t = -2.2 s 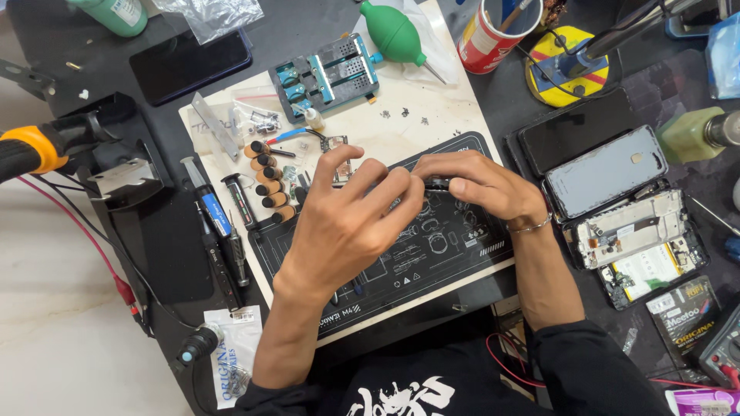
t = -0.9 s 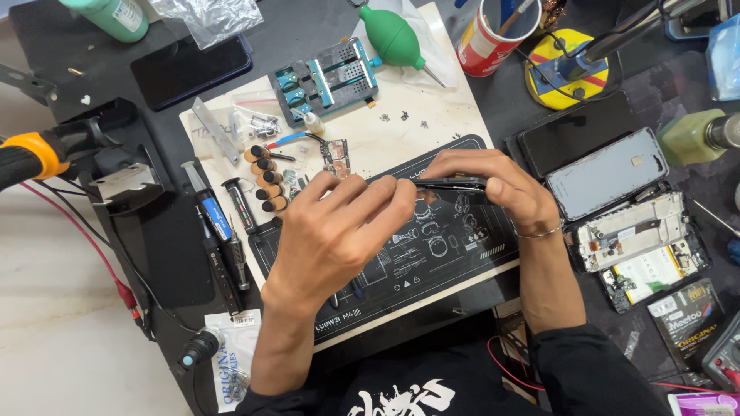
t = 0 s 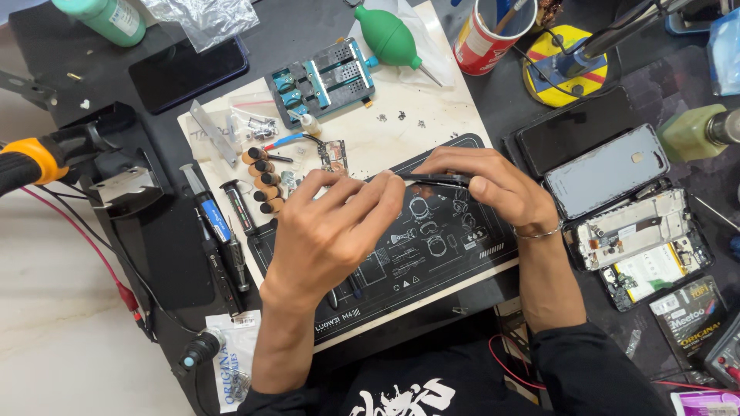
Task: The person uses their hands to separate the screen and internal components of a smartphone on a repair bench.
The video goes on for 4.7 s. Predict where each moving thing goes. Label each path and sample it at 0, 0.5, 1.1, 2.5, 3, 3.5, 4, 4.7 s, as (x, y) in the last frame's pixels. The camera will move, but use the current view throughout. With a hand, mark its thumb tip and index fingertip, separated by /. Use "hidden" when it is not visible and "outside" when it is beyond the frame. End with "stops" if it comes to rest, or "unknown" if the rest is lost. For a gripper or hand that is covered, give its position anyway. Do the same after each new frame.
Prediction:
black phone display panel with orange flex cable: (437, 183) (432, 176) (436, 176) (440, 190) (443, 197) (443, 201) (444, 201) (442, 187)
phone mid-frame with silver plate and black rim: (441, 178) (435, 169) (438, 169) (444, 184) (447, 192) (447, 196) (446, 197) (444, 182)
left hand: (389, 195)/(392, 180) (391, 188)/(394, 174) (377, 182)/(391, 168) (393, 201)/(395, 192) (398, 197)/(402, 192) (407, 212)/(411, 197) (405, 209)/(412, 193) (411, 200)/(416, 172)
right hand: (473, 186)/(420, 175) (468, 179)/(421, 170) (466, 176)/(423, 174) (484, 192)/(427, 181) (487, 208)/(426, 178) (482, 211)/(425, 181) (474, 208)/(421, 186) (461, 191)/(425, 173)

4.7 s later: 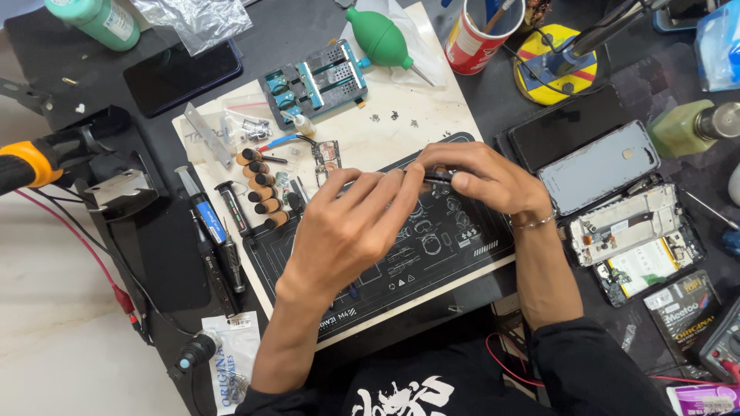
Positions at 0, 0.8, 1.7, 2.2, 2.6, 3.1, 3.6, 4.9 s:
black phone display panel with orange flex cable: (436, 180) (434, 169) (429, 169) (430, 167) (432, 166) (448, 156) (423, 147) (407, 163)
phone mid-frame with silver plate and black rim: (438, 174) (430, 157) (427, 157) (427, 156) (430, 154) (450, 144) (427, 139) (412, 158)
thin translucent plastic pry card: hidden hidden hidden hidden hidden (385, 170) (369, 170) (386, 186)
left hand: (406, 192)/(410, 164) (365, 168)/(373, 168) (361, 165)/(366, 169) (367, 164)/(363, 165) (367, 163)/(367, 162) (374, 161)/(380, 157) (365, 151)/(369, 142) (417, 181)/(391, 163)
right hand: (455, 184)/(419, 169) (416, 145)/(412, 168) (418, 144)/(412, 163) (422, 141)/(412, 164) (426, 139)/(411, 160) (462, 128)/(430, 151) (453, 165)/(419, 123) (419, 176)/(388, 136)

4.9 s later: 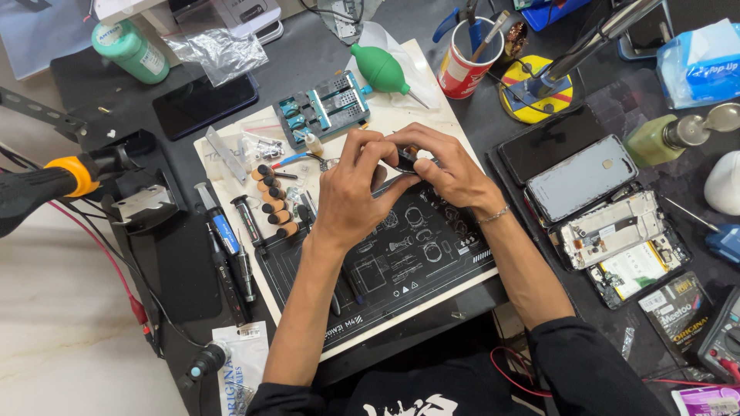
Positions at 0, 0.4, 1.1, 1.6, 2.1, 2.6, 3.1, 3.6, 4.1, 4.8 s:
black phone display panel with orange flex cable: (405, 159) (405, 149) (418, 137) (406, 152) (422, 163) (416, 163) (421, 166) (428, 168) stops
phone mid-frame with silver plate and black rim: (409, 155) (410, 141) (422, 128) (412, 150) (428, 162) (422, 162) (427, 164) (433, 166) stops
thin translucent plastic pry card: (387, 180) (382, 176) (375, 170) (385, 182) stops
left hand: (415, 177)/(391, 158) (387, 162)/(358, 135) (388, 175)/(374, 145) (425, 186)/(398, 116) (435, 201)/(413, 135) (434, 195)/(409, 136) (432, 199)/(413, 138) (440, 199)/(420, 141) (442, 198)/(426, 156) (442, 197)/(425, 174)
right hand: (416, 166)/(388, 142) (432, 156)/(396, 133) (424, 150)/(409, 113) (409, 184)/(401, 126) (432, 198)/(419, 135) (432, 196)/(414, 138) stops

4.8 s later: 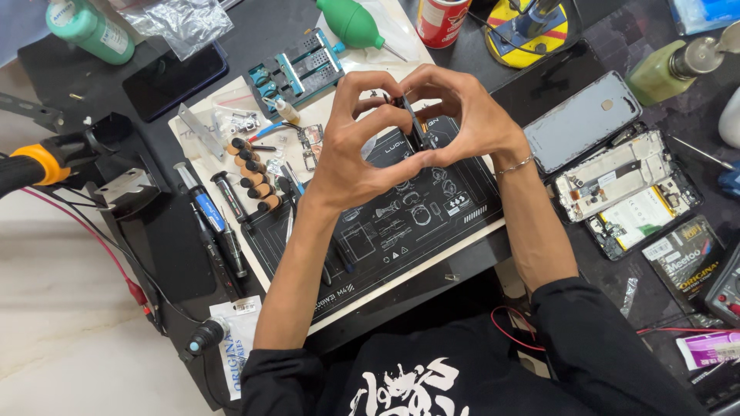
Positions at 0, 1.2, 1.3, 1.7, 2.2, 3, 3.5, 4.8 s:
black phone display panel with orange flex cable: (412, 125) (414, 120) (415, 119) (415, 119) (409, 119) (409, 118) (413, 120) (415, 140)
phone mid-frame with silver plate and black rim: (417, 122) (420, 119) (422, 118) (421, 118) (418, 118) (418, 117) (421, 120) (427, 139)
left hand: (428, 156)/(407, 132) (417, 145)/(402, 132) (419, 142)/(403, 130) (417, 143)/(402, 129) (417, 140)/(406, 94) (412, 141)/(409, 79) (417, 142)/(414, 66) (420, 164)/(426, 104)
right hand: (421, 160)/(399, 97) (423, 150)/(403, 87) (425, 152)/(403, 86) (424, 150)/(402, 86) (421, 153)/(405, 85) (425, 152)/(407, 92) (418, 157)/(409, 89) (416, 177)/(413, 109)

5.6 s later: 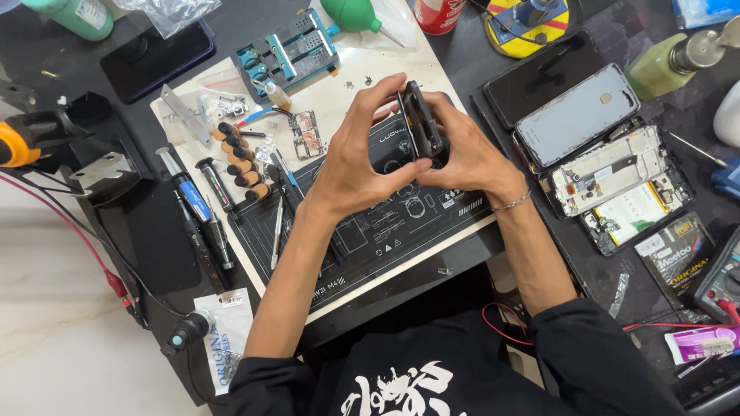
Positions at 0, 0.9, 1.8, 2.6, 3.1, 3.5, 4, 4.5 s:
black phone display panel with orange flex cable: (406, 129) (398, 136) (388, 139) (374, 140) (357, 136) stops
phone mid-frame with silver plate and black rim: (424, 122) (426, 128) (437, 126) (463, 121) (493, 112) (502, 111) (508, 101) (511, 106)
left hand: (428, 165)/(400, 74) (421, 171)/(399, 100) (415, 173)/(400, 107) (407, 176)/(396, 112) (401, 170)/(384, 105) (394, 170)/(373, 96) (384, 163)/(367, 99) (396, 173)/(374, 100)
right hand: (413, 174)/(411, 98) (412, 173)/(411, 103) (412, 171)/(406, 106) (417, 170)/(417, 106) (431, 168)/(438, 87) (437, 165)/(445, 85) (446, 155)/(449, 81) (441, 160)/(454, 84)

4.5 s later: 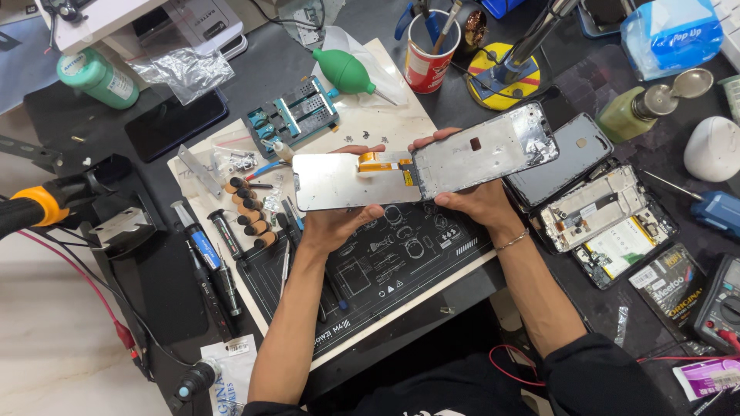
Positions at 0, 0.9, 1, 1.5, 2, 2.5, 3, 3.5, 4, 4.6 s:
black phone display panel with orange flex cable: (354, 180) (353, 179) (353, 179) (354, 182) (337, 174) (347, 159) (360, 162) (356, 161) (349, 160) (348, 160)
phone mid-frame with silver plate and black rim: (486, 151) (486, 150) (485, 150) (486, 157) (506, 150) (482, 141) (465, 136) (429, 152) (411, 173) (404, 186)
left hand: (389, 213)/(367, 151) (393, 209)/(371, 152) (393, 209)/(373, 153) (396, 209)/(365, 151) (369, 189)/(340, 145) (335, 160)/(336, 162) (339, 162)/(348, 145) (336, 165)/(345, 145) (329, 164)/(338, 144) (329, 163)/(336, 143)
right hand: (428, 200)/(435, 135) (426, 199)/(438, 135) (426, 200)/(438, 135) (422, 197)/(441, 133) (436, 172)/(469, 114) (432, 187)/(436, 122) (441, 184)/(421, 131) (433, 166)/(426, 156) (423, 188)/(416, 187) (420, 181)/(427, 201)

